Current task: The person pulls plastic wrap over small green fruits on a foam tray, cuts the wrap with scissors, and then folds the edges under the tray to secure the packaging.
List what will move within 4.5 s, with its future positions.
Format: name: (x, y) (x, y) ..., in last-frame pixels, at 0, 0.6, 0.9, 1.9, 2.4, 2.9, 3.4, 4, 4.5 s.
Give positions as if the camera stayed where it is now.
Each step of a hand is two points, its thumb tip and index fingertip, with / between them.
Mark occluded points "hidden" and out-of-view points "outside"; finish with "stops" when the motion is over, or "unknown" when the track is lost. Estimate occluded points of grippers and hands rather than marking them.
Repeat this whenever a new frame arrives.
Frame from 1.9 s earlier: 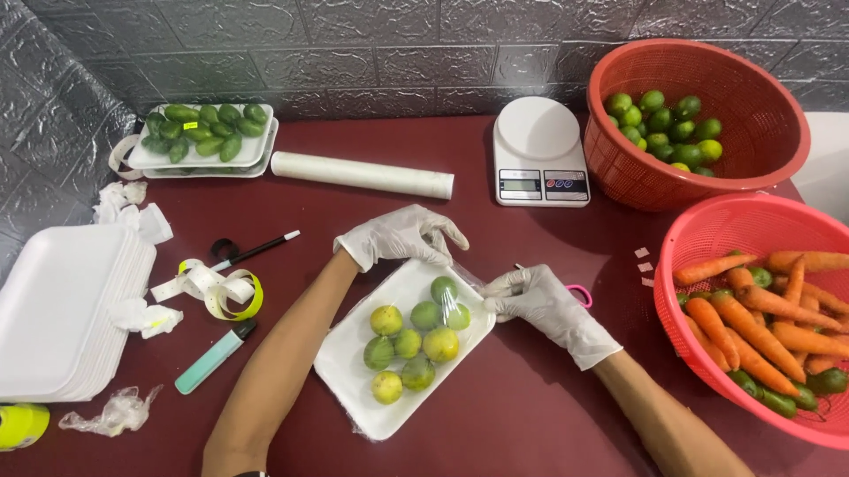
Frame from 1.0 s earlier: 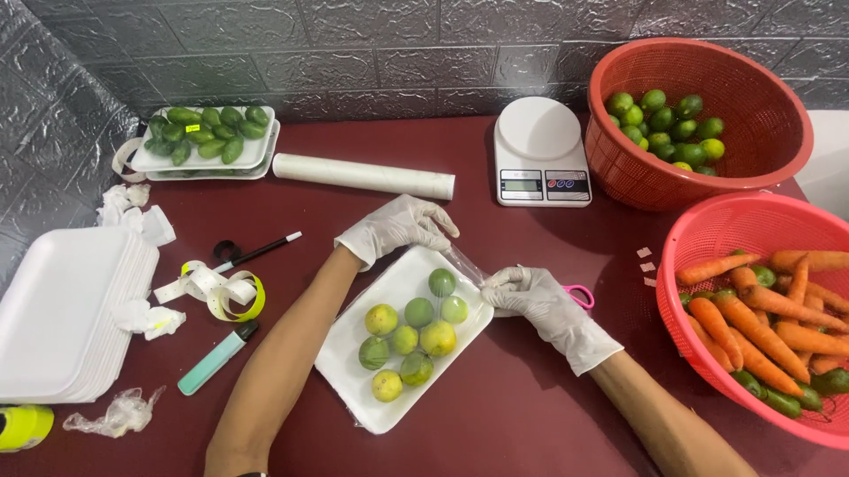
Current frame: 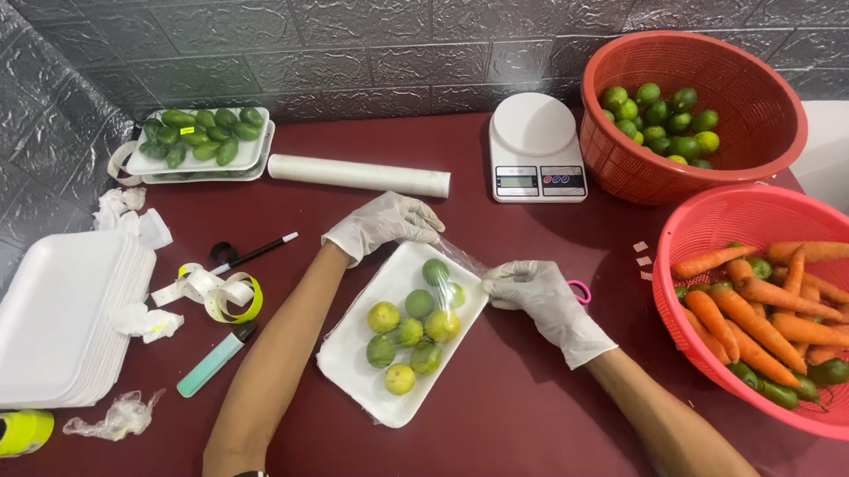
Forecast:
plastic-wrapped foam tray of limes: (403, 333) (416, 341) (420, 346) (422, 340) (429, 351) (442, 376) (451, 375) (462, 360) (465, 358)
left hand: (438, 244)/(440, 224) (431, 250)/(432, 233) (443, 253)/(446, 233) (441, 247)/(443, 227) (461, 257)/(464, 235) (473, 291)/(471, 278) (470, 305)/(472, 290) (495, 287)/(496, 234) (476, 296)/(477, 288)
right hand: (477, 291)/(483, 278) (483, 276)/(491, 258) (478, 292)/(482, 260) (483, 271)/(482, 257) (489, 276)/(484, 260) (486, 311)/(486, 302) (486, 286)/(488, 279) (487, 297)/(492, 294) (500, 298)/(501, 296)

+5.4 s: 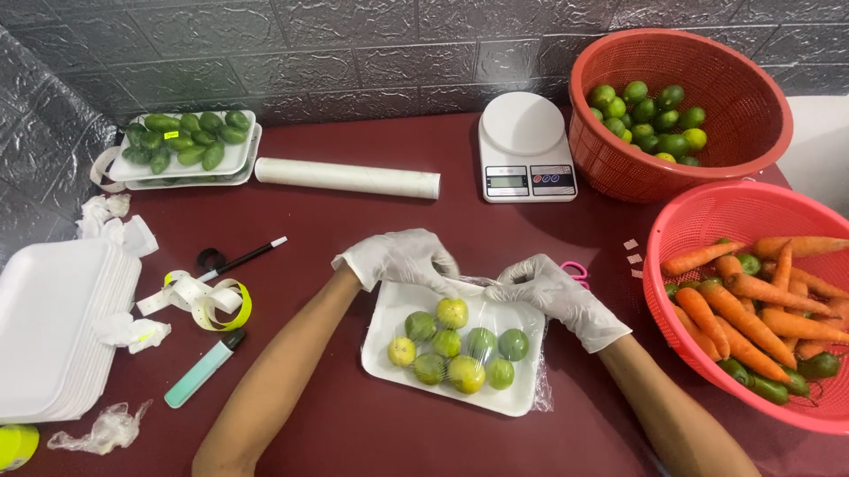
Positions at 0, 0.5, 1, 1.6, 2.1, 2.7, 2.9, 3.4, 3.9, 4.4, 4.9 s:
plastic-wrapped foam tray of limes: (454, 344) (461, 346) (468, 356) (471, 354) (486, 366) (487, 367) (485, 363) (492, 373) (497, 375) (503, 377) (505, 377)
left hand: (458, 300)/(455, 291) (472, 277)/(475, 273) (483, 290)/(485, 286) (463, 272)/(466, 264) (494, 264)/(487, 262) (467, 269)/(468, 255) (472, 267)/(474, 245) (481, 272)/(493, 222) (494, 265)/(496, 204) (468, 290)/(470, 284) (480, 285)/(475, 284)
right hand: (486, 295)/(494, 300) (491, 298)/(499, 304) (487, 303)/(488, 302) (487, 306)/(486, 305) (484, 300)/(483, 295) (482, 300)/(482, 296) (487, 296)/(480, 285) (474, 285)/(471, 272) (463, 279)/(468, 283) (476, 274)/(481, 280) (477, 274)/(478, 278)

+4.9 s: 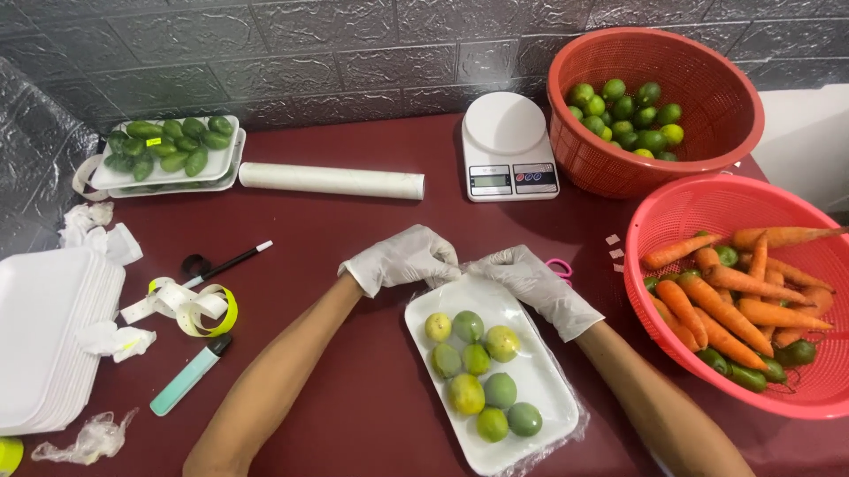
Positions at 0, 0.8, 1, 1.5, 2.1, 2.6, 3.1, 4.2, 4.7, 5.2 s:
plastic-wrapped foam tray of limes: (491, 374) (485, 372) (479, 370) (460, 364) (463, 373) (466, 381) (439, 374) stops
left hand: (464, 283)/(460, 283) (456, 285)/(453, 277) (440, 283)/(435, 264) (386, 298)/(392, 284) (407, 285)/(408, 281) (416, 290)/(417, 282) (409, 271)/(406, 259) (377, 242)/(401, 251) (396, 276)/(396, 251) (398, 272)/(394, 250)
right hand: (461, 272)/(462, 276) (454, 275)/(461, 276) (442, 276)/(447, 274) (431, 276)/(430, 278) (437, 282)/(431, 287) (432, 296)/(448, 300) (424, 273)/(430, 270) (397, 283)/(403, 280) stops

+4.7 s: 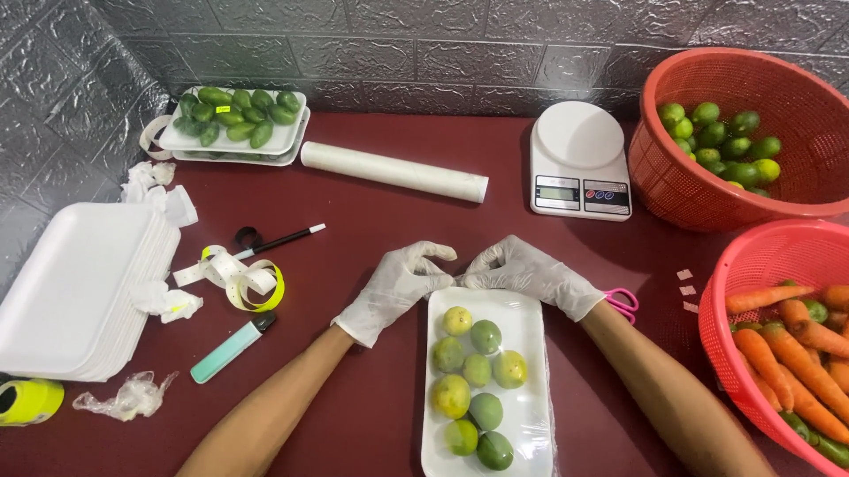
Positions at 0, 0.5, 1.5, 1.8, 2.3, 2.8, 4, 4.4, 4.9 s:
plastic-wrapped foam tray of limes: (487, 386) (486, 383) (485, 382) (485, 384) (481, 385) (478, 383) (477, 382) (479, 387) (492, 357)
left hand: (452, 280)/(453, 254) (453, 276)/(450, 253) (457, 278)/(458, 251) (455, 278)/(458, 251) (463, 289)/(466, 258) (452, 286)/(460, 252) (454, 282)/(457, 249) (435, 247)/(445, 244) (429, 251)/(433, 237)
right hand: (458, 290)/(463, 288) (456, 286)/(466, 288) (455, 270)/(460, 277) (477, 289)/(483, 290) (463, 290)/(477, 286) (491, 292)/(490, 281) (505, 299)/(501, 287) (452, 287)/(456, 279) (498, 264)/(499, 270)

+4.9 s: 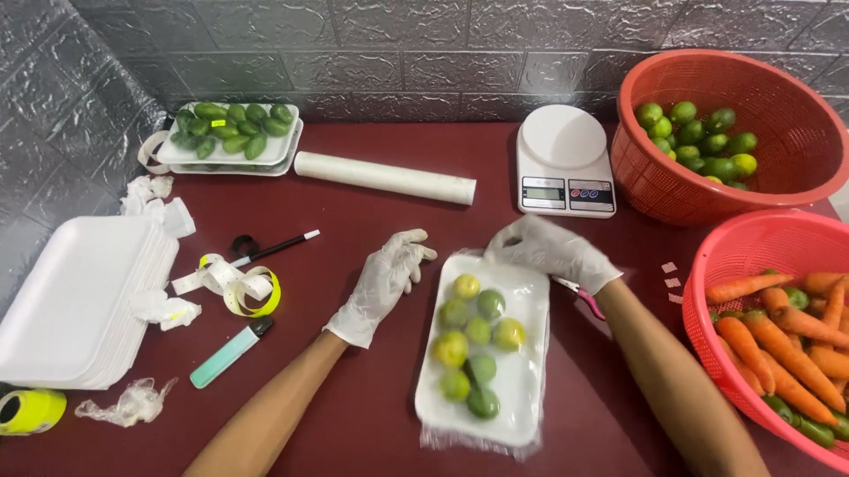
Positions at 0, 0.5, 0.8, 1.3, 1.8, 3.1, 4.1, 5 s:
left hand: (420, 249)/(424, 236) (446, 286)/(449, 272) (446, 284)/(451, 274) (447, 282)/(450, 273) (448, 282)/(451, 273) (447, 282)/(450, 275) (446, 281)/(449, 273) (440, 310)/(439, 317)
right hand: (487, 259)/(488, 265) (470, 248)/(470, 244) (470, 252)/(471, 252) (473, 253)/(475, 257) (475, 247)/(477, 250) (475, 248)/(477, 251) (476, 251)/(476, 252) (483, 249)/(482, 250)

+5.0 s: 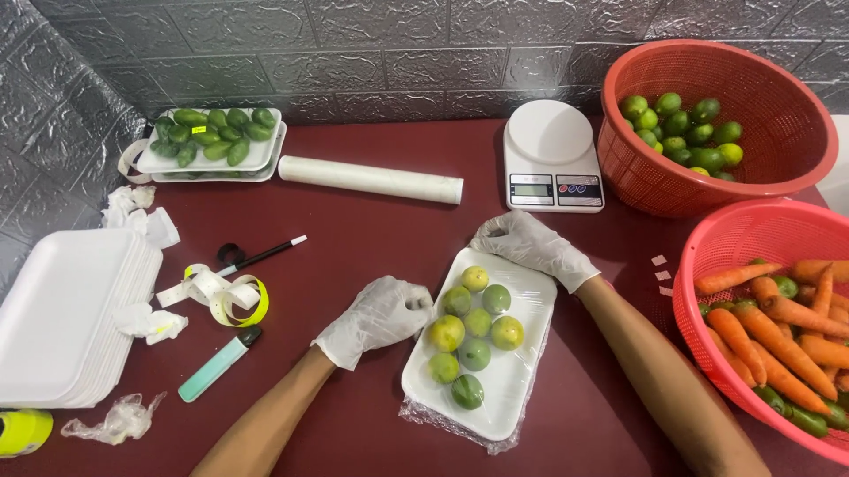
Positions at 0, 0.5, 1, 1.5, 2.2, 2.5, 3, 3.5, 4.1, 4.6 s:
plastic-wrapped foam tray of limes: (480, 343) (482, 341) (424, 317) (420, 320) (446, 298) (447, 299) (399, 255) (390, 250) stops
left hand: (430, 315)/(429, 322) (420, 321)/(404, 335) (382, 274)/(382, 279) (379, 276)/(379, 279) (463, 350)/(513, 343) (453, 329)/(501, 319) (372, 270)/(395, 241) (433, 294)/(435, 237) (419, 269)/(434, 255) (423, 263)/(435, 254)
right hand: (472, 251)/(471, 252) (483, 246)/(482, 249) (476, 250)/(479, 252) (478, 262)/(475, 257) (495, 236)/(496, 239) (500, 236)/(499, 240) (477, 255)/(476, 251) (467, 233)/(469, 236) (458, 238)/(454, 240) (450, 216)/(460, 220)

